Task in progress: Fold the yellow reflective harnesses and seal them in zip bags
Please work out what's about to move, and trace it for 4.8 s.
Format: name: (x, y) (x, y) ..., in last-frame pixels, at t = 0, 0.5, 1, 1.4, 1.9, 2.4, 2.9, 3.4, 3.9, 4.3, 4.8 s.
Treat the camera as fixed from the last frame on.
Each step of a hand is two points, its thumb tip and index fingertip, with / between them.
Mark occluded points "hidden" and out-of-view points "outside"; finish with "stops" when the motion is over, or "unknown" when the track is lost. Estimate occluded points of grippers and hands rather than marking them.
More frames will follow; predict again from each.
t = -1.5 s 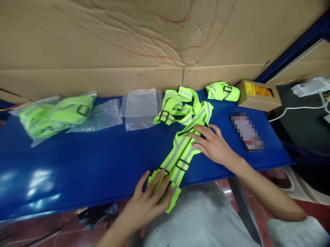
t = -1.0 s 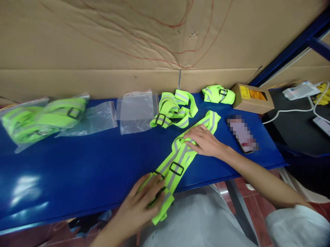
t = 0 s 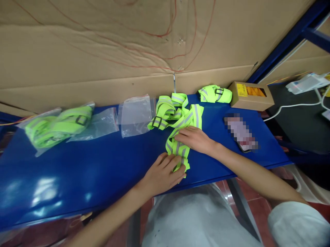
yellow reflective harness: (183, 141) (183, 144) (185, 139) (188, 151) (185, 158) (185, 170) (189, 174) (190, 181) (186, 183) (184, 172) (179, 171)
left hand: (183, 176)/(183, 166) (185, 179)/(185, 164) (188, 153)/(188, 147) (188, 153)/(186, 158) (173, 167)/(180, 160) (189, 168)/(202, 158) (189, 157)/(193, 153) (189, 157)/(187, 154) (182, 148)/(189, 148) (185, 145)/(188, 145) (186, 145)/(188, 144)
right hand: (178, 140)/(176, 140) (177, 147)/(176, 147) (185, 136)/(177, 135) (185, 175)/(179, 167) (185, 185)/(182, 169) (195, 195)/(186, 182) (201, 200)/(192, 185) (204, 208)/(195, 193) (197, 211)/(189, 197) (190, 177)/(188, 175) (179, 172)/(179, 165)

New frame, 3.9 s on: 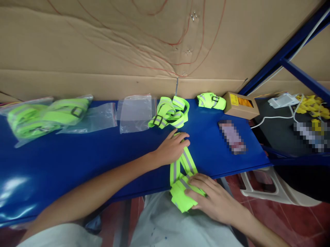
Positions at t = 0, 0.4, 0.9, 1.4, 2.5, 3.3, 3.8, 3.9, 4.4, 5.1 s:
yellow reflective harness: (183, 180) (181, 169) (176, 168) (177, 166) (180, 152) (181, 161) (183, 159) (184, 160) (189, 135) (182, 143)
clear zip bag: (136, 114) (136, 114) (136, 114) (136, 114) (136, 114) (136, 114) (136, 114) (136, 114) (137, 116) (117, 121)
left hand: (181, 147)/(187, 148) (183, 144)/(186, 145) (184, 144)/(186, 144) (184, 144)/(186, 145) (181, 134)/(183, 137) (174, 163)/(173, 146) (181, 165)/(182, 140) (180, 164)/(181, 138) (139, 122)/(137, 110) (142, 123)/(139, 125)
right hand: (193, 206)/(186, 192) (188, 172)/(186, 172) (178, 168)/(178, 162) (178, 176)/(174, 166) (178, 145)/(181, 144) (176, 159)/(176, 150) (176, 152)/(177, 147) (175, 151)/(176, 147) (186, 131)/(188, 126) (176, 140)/(179, 134)

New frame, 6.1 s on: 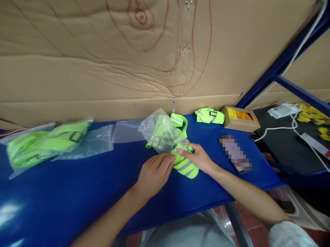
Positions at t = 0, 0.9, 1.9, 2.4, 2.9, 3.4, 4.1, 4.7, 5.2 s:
yellow reflective harness: (185, 162) (180, 155) (182, 158) (181, 159) (177, 154) (182, 162) (177, 161) (178, 161) (171, 154)
clear zip bag: (161, 132) (161, 129) (159, 140) (159, 139) (151, 141) (158, 148) (156, 138) (169, 136) (157, 136)
left hand: (172, 161)/(174, 159) (177, 155)/(167, 144) (181, 162)/(182, 154) (179, 161)/(182, 153) (179, 159)/(177, 148) (183, 168)/(182, 155) (177, 166)/(180, 153) (177, 166)/(182, 157) (170, 164)/(179, 153)
right hand: (177, 152)/(176, 149) (180, 150)/(178, 140) (191, 147)/(181, 136) (192, 149)/(182, 141) (186, 148)/(189, 143) (187, 145)/(186, 146) (187, 155)/(183, 146) (191, 156)/(189, 155) (184, 165)/(184, 146)

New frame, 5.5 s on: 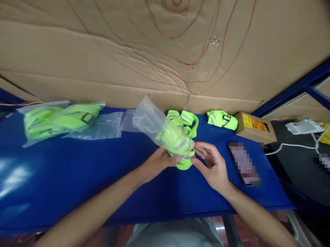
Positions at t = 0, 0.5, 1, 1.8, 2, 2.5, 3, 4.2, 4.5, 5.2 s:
yellow reflective harness: (179, 146) (179, 147) (174, 144) (177, 147) (177, 148) (176, 150) (174, 166) (179, 182) (175, 178) (176, 172)
clear zip bag: (162, 128) (166, 137) (159, 133) (173, 138) (177, 146) (178, 152) (177, 164) (179, 179) (176, 174) (177, 169)
left hand: (181, 159)/(185, 147) (186, 162)/(188, 151) (184, 158)/(185, 141) (189, 171)/(191, 159) (192, 174)/(193, 171) (195, 183)/(191, 187) (187, 179)/(183, 169) (169, 164)/(170, 166) (173, 160)/(168, 150) (170, 143)/(166, 144)
right hand: (192, 162)/(197, 146) (190, 160)/(196, 144) (191, 157)/(191, 150) (189, 161)/(193, 152) (192, 155)/(199, 157) (188, 162)/(197, 159) (196, 177)/(190, 163) (199, 172)/(204, 169) (205, 161)/(204, 155) (197, 152)/(198, 154)

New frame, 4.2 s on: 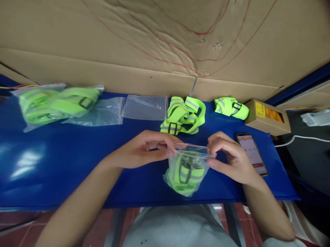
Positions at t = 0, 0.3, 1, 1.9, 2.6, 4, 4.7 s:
yellow reflective harness: (186, 173) (181, 169) (179, 162) (184, 164) (185, 175) (187, 174) (186, 186)
clear zip bag: (186, 169) (182, 165) (180, 159) (184, 162) (185, 173) (186, 173) (186, 184)
left hand: (174, 154)/(175, 156) (178, 150)/(173, 138) (175, 131)/(170, 133) (180, 136)/(176, 135) (186, 144)/(182, 143) (186, 145)/(181, 148) (190, 155)/(188, 157)
right hand: (207, 164)/(212, 160) (214, 151)/(214, 145) (204, 142)/(204, 144) (200, 140)/(202, 144) (195, 148)/(195, 150) (195, 147)/(193, 149) (192, 160)/(197, 161)

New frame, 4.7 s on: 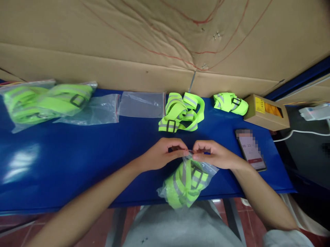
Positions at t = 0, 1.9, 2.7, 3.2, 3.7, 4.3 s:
yellow reflective harness: (186, 183) (29, 85) stops
clear zip bag: (186, 181) (28, 85) stops
yellow reflective harness: (183, 112) (183, 112) (172, 138) (209, 130) (201, 119) (190, 129)
clear zip bag: (142, 104) (142, 104) (142, 104) (144, 114) (137, 108) (137, 101)
left hand: (189, 153)/(187, 155) (3, 109)/outside (161, 127)/(162, 131) (158, 128)/(154, 117) (148, 119)/(148, 117) (119, 101)/(118, 103)
right hand: (191, 158)/(196, 158) (185, 157)/(182, 158) (183, 159)/(184, 138) (236, 123)/(231, 116) (199, 135)/(206, 115) (215, 135)/(208, 128)

